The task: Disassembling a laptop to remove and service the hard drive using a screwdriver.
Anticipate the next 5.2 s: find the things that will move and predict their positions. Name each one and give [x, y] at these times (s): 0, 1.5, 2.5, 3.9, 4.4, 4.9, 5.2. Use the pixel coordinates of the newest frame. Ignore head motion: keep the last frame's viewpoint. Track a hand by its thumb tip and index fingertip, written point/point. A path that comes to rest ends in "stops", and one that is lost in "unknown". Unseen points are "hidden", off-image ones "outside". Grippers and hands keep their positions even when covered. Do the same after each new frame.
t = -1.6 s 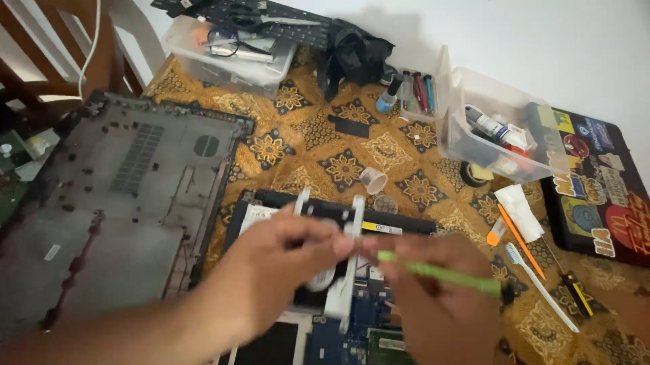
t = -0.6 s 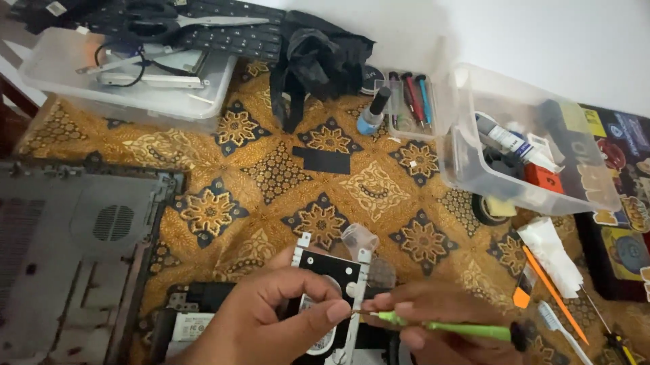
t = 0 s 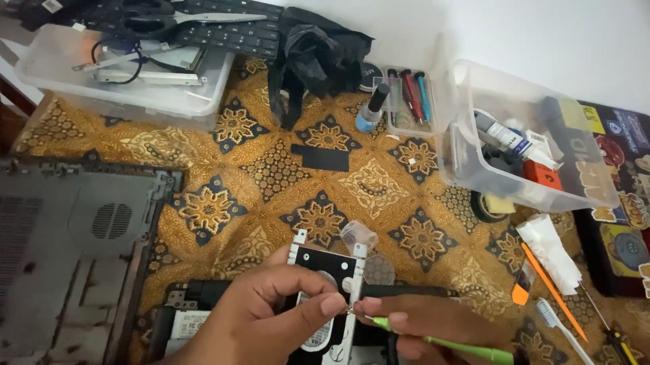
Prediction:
hard drive in metal bracket: [318, 309] [310, 309] [312, 312] [315, 315] [319, 314] [308, 298] [308, 299]
green screwdriver: [435, 340] [454, 299] [451, 294] [461, 318] [461, 301] [427, 266] [428, 262]
left hand: [336, 293]/[328, 311] [312, 265]/[303, 237] [316, 277]/[308, 227] [320, 279]/[318, 233] [324, 278]/[321, 228] [310, 260]/[300, 215] [315, 258]/[303, 214]
right hand: [427, 364]/[384, 322] [437, 294]/[421, 279] [430, 290]/[418, 274] [426, 314]/[421, 287] [419, 291]/[527, 279] [445, 266]/[438, 269] [446, 272]/[440, 257]

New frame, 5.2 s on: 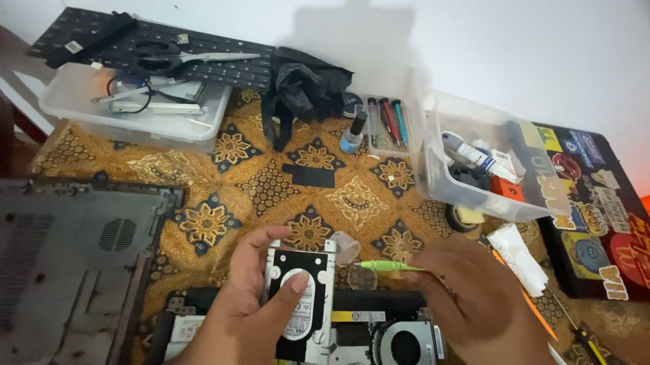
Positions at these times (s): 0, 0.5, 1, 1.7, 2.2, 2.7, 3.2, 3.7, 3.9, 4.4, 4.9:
hard drive in metal bracket: [299, 303] [303, 306] [300, 307] [304, 308] [331, 324] [358, 294] [371, 297] [381, 280] [383, 275] [384, 260] [370, 270]
green screwdriver: [404, 267] [406, 274] [404, 277] [405, 275] [419, 284] [453, 255] [489, 248] [518, 254] [514, 251] [471, 241] [441, 257]
left hand: [305, 265]/[294, 227] [305, 270]/[296, 232] [301, 269]/[291, 233] [310, 264]/[285, 224] [333, 292]/[343, 276] [350, 274]/[345, 289] [339, 351]/[367, 274] [348, 302]/[356, 279] [344, 291]/[355, 268] [362, 332]/[374, 252] [338, 253]/[357, 258]
right hand: [420, 275]/[415, 262] [416, 274]/[410, 280] [399, 286]/[408, 281] [417, 275]/[411, 289] [346, 327]/[397, 332] [379, 286]/[435, 291] [414, 280]/[452, 271] [423, 286]/[482, 279] [423, 283]/[477, 280] [416, 256]/[445, 251] [363, 310]/[388, 235]

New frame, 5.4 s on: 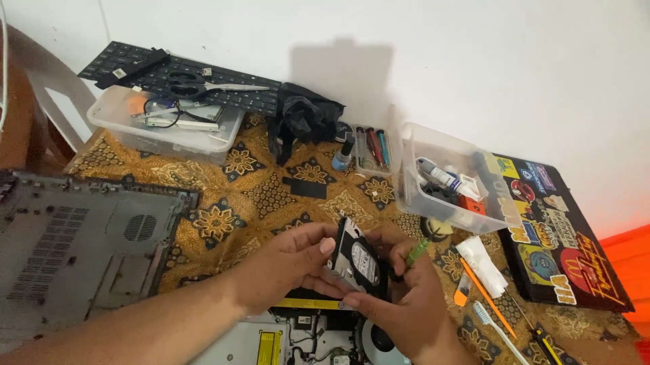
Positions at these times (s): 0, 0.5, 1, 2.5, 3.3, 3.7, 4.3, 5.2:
hard drive in metal bracket: [360, 264] [357, 263] [367, 267] [342, 269] [309, 241] [307, 235] [312, 237] [318, 240]
green screwdriver: [415, 253] [410, 259] [393, 325] [399, 245] [427, 227] [428, 223] [428, 227] [405, 234]
left hand: [332, 244]/[352, 237] [330, 245]/[346, 244] [331, 255]/[356, 250] [320, 240]/[326, 233] [298, 204]/[332, 217] [297, 205]/[312, 209] [314, 210]/[323, 202] [322, 215]/[330, 207]
right hand: [349, 288]/[394, 272] [345, 289]/[367, 243] [353, 297]/[391, 294] [380, 279]/[383, 278] [432, 235]/[428, 266] [421, 232]/[428, 228] [424, 234]/[429, 226] [417, 217]/[420, 220]

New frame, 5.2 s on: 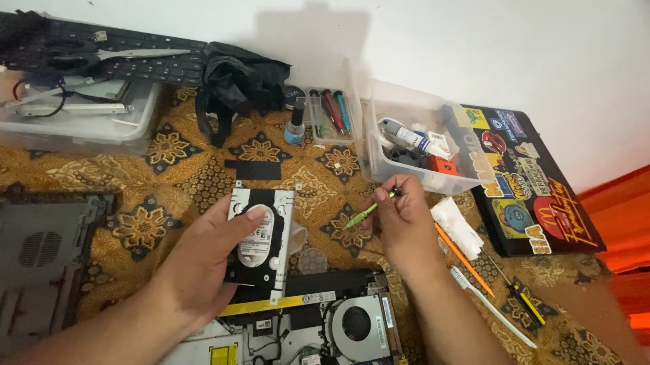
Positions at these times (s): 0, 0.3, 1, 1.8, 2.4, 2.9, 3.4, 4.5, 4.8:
hard drive in metal bracket: [259, 238] [265, 237] [275, 254] [274, 254] [279, 257] [275, 255] [276, 258] [274, 259] [270, 253]
green screwdriver: [368, 211] [371, 211] [356, 227] [356, 228] [353, 228] [361, 247] [359, 247] [364, 236] [387, 228]
left hand: [258, 209]/[272, 195] [268, 223]/[233, 195] [293, 245]/[308, 239] [288, 236]/[291, 244] [294, 251]/[303, 250] [290, 247]/[299, 247] [294, 253]/[300, 251] [287, 242]/[304, 234] [271, 227]/[241, 173]
right hand: [379, 190]/[382, 193] [385, 189]/[383, 192] [371, 219]/[379, 210] [368, 223]/[387, 216] [364, 221]/[378, 217] [380, 247]/[406, 243] [373, 247]/[401, 243] [363, 235]/[392, 225] [386, 225]/[417, 216]

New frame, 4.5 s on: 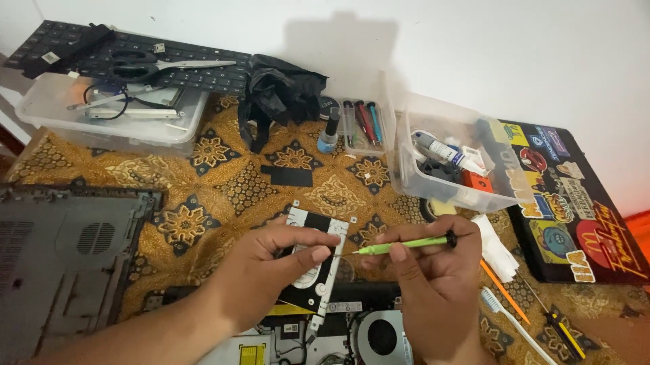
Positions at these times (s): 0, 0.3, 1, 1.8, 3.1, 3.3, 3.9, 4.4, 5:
hard drive in metal bracket: [309, 262] [305, 255] [295, 272] [297, 276] [299, 267] [302, 275] stops
green screwdriver: [399, 245] [423, 239] [416, 247] [411, 249] [396, 244] stops
left hand: [324, 246]/[338, 239] [309, 230]/[281, 177] [298, 220]/[305, 232] [304, 223]/[312, 233] [293, 223]/[297, 238] [298, 231]/[301, 247] [294, 230]/[299, 235] stops
right hand: [399, 245]/[428, 237] [422, 236]/[455, 229] [426, 250]/[456, 251] [422, 249]/[449, 250] [401, 251]/[399, 251] [407, 241]/[414, 266] [401, 251]/[396, 250] [406, 247]/[399, 246] [402, 251]/[396, 237]

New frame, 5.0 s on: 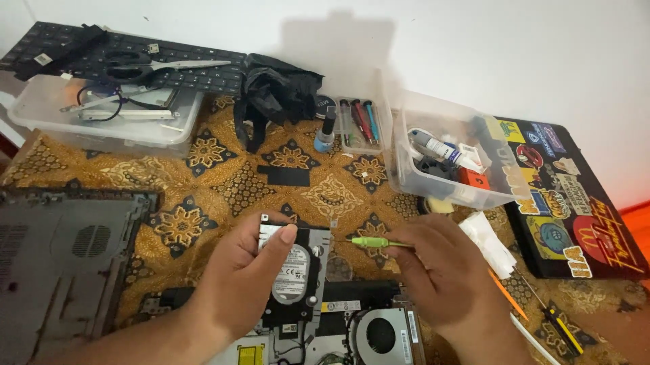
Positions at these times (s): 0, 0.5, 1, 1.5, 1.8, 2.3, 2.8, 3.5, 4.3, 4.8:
hard drive in metal bracket: [292, 276] [294, 282] [285, 245] [279, 242] [200, 360] outside outside outside outside outside
green screwdriver: [391, 243] [387, 259] [406, 216] [421, 204] [418, 208] [401, 212] [401, 222] [399, 214] [394, 222] [388, 225]
left hand: [286, 232]/[293, 235] [294, 241]/[301, 245] [283, 222]/[245, 192] [267, 207]/[248, 219] [156, 339]/[127, 316] outside outside outside outside outside
right hand: [395, 249]/[389, 235] [389, 259]/[412, 280] [412, 226]/[414, 245] [423, 217]/[418, 230] [422, 222]/[415, 235] [406, 225]/[402, 240] [404, 235]/[401, 247] [402, 227]/[400, 236] [398, 233]/[392, 235] [392, 239]/[389, 233]

